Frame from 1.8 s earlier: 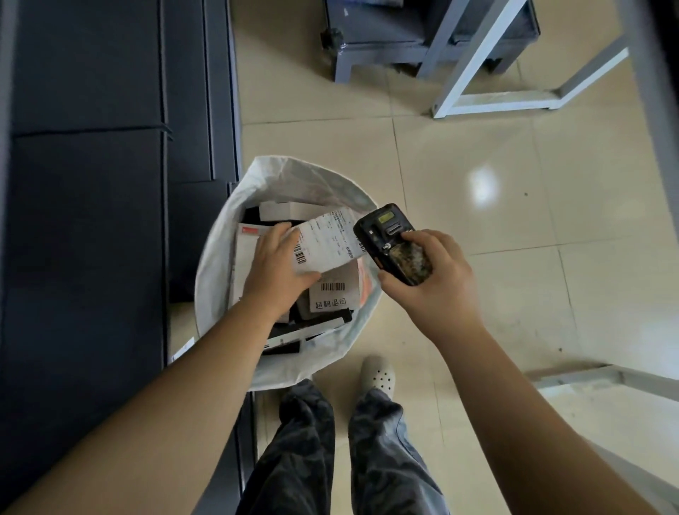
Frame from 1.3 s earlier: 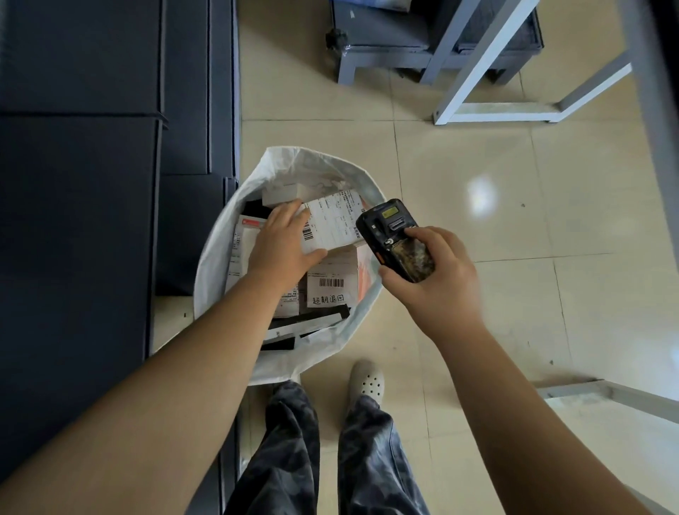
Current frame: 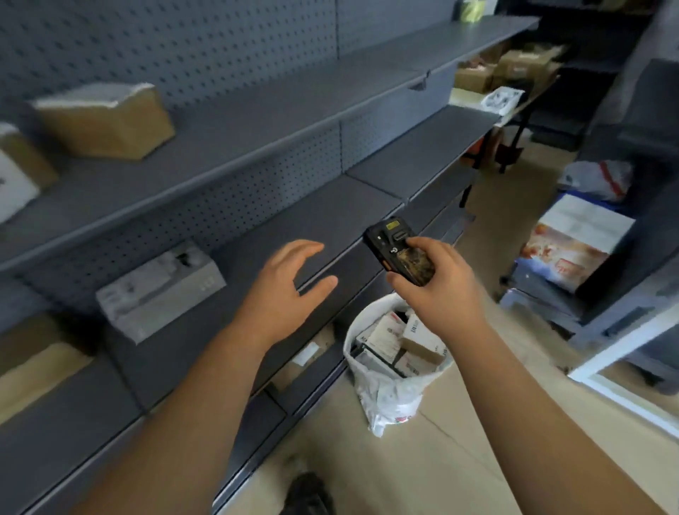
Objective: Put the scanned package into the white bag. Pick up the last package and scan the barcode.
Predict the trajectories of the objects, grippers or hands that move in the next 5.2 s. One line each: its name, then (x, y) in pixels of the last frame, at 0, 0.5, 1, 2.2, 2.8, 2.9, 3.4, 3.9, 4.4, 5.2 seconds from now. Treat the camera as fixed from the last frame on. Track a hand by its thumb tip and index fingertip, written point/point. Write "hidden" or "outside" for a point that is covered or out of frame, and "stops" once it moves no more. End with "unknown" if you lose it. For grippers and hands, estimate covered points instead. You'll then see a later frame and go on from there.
black handheld barcode scanner: (398, 251) outside hidden hidden outside outside outside outside hidden hidden
right hand: (391, 275)/(406, 240) outside unknown

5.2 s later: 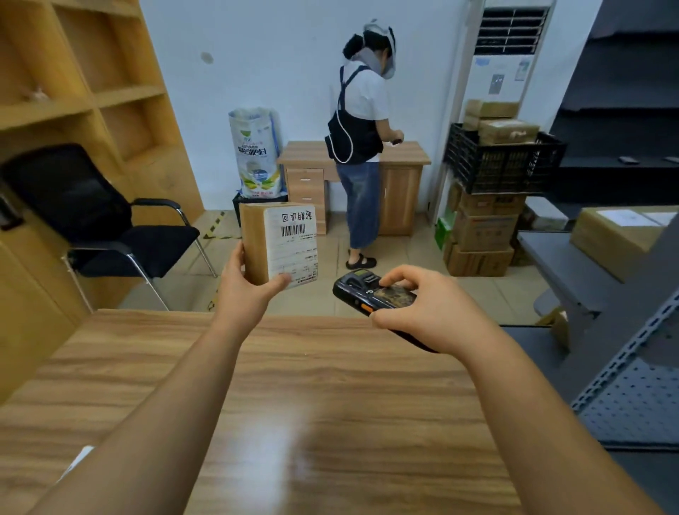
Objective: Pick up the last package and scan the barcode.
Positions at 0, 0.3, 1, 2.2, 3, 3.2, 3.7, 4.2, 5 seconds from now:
black handheld barcode scanner: (377, 297) (362, 294) (336, 271) hidden hidden hidden hidden hidden hidden
brown cardboard box with large-character label: (280, 244) (264, 247) (226, 249) hidden hidden hidden hidden hidden outside
left hand: (290, 274)/(255, 240) (276, 277)/(235, 244) (226, 273)/(218, 252) unknown
right hand: (370, 319)/(375, 283) (356, 315)/(362, 282) (326, 290)/(342, 258) unknown

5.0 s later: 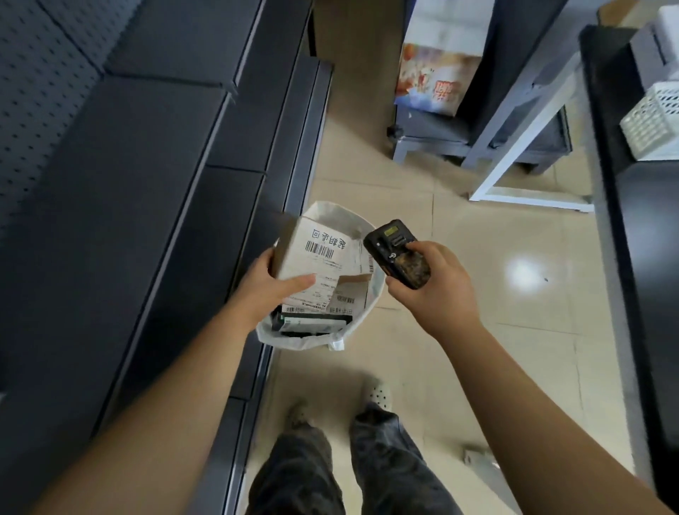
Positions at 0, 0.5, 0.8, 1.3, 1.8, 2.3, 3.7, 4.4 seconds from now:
black handheld barcode scanner: (397, 254) (377, 272) (381, 281) (388, 287) (385, 285) (388, 286) (332, 228) hidden
brown cardboard box with large-character label: (311, 262) (323, 299) (334, 303) (337, 290) (345, 287) (343, 289) (341, 309) (341, 309)
left hand: (315, 281)/(295, 253) (317, 307)/(315, 274) (328, 302)/(325, 280) (331, 283)/(321, 264) (334, 288)/(321, 275) (334, 288)/(319, 257) (233, 279)/(215, 229) unknown
right hand: (390, 283)/(408, 248) (367, 293)/(386, 269) (371, 300)/(390, 277) (379, 305)/(397, 283) (377, 303)/(393, 281) (379, 302)/(396, 281) (324, 275)/(345, 209) unknown

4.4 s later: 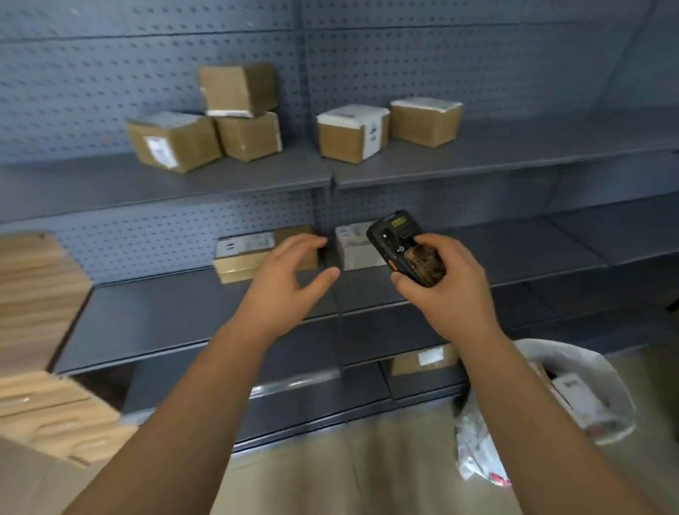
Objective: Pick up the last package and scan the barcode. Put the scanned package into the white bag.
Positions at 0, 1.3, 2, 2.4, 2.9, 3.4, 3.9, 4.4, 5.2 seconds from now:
black handheld barcode scanner: (405, 248) outside outside outside outside outside outside outside outside
right hand: (394, 277)/(412, 241) outside outside outside outside outside outside outside outside

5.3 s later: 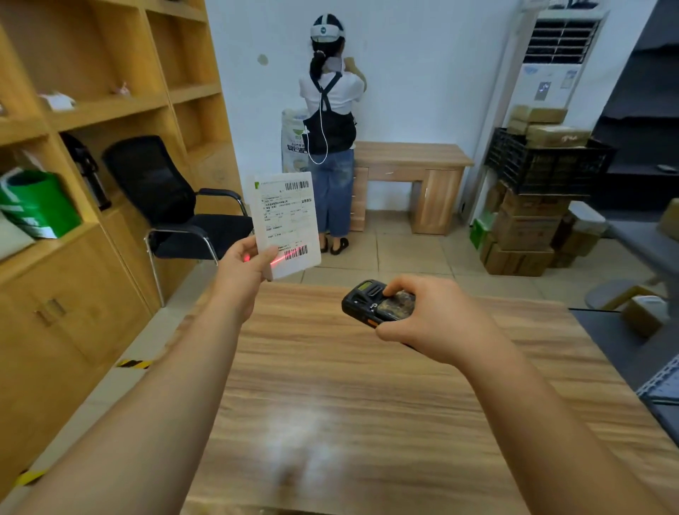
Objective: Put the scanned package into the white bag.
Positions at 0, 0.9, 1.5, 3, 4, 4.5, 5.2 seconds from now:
black handheld barcode scanner: (379, 305) (334, 261) (317, 267) hidden hidden hidden hidden
flat white box with barcode label: (285, 225) (219, 238) (247, 248) hidden hidden hidden hidden
left hand: (274, 249)/(267, 236) (220, 250)/(212, 248) (245, 263)/(247, 255) unknown
right hand: (377, 330)/(381, 292) (328, 285)/(334, 249) (304, 288)/(327, 259) unknown

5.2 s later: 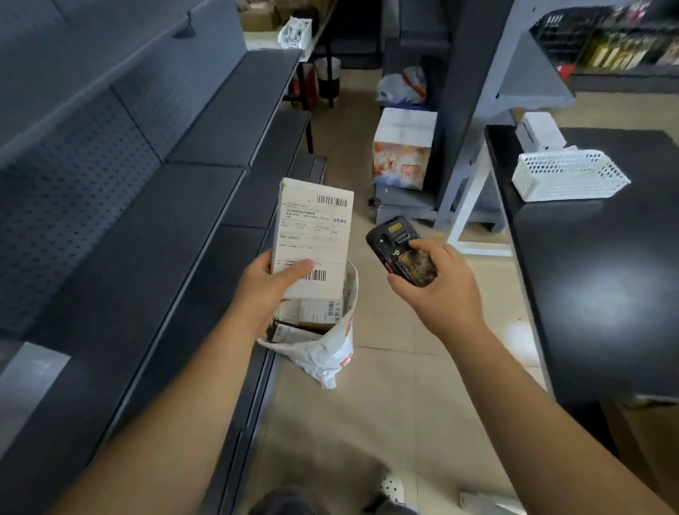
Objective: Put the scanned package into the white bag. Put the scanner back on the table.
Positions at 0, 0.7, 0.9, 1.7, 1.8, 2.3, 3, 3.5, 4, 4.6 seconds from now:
black handheld barcode scanner: (401, 252) (341, 266) (338, 272) (331, 280) (331, 281) (326, 283) (269, 196) outside hidden hidden
flat white box with barcode label: (312, 239) (277, 279) (278, 284) (284, 291) (285, 292) (287, 297) (246, 277) hidden hidden hidden
left hand: (309, 263)/(303, 250) (274, 287)/(270, 281) (277, 290)/(269, 288) (277, 288)/(269, 277) (278, 287)/(273, 283) (280, 296)/(276, 291) (216, 227)/(209, 210) outside unknown
right hand: (391, 276)/(410, 241) (334, 281)/(347, 262) (333, 286)/(344, 269) (325, 292)/(336, 277) (325, 293)/(336, 278) (321, 295)/(331, 280) (268, 219)/(275, 187) outside unknown

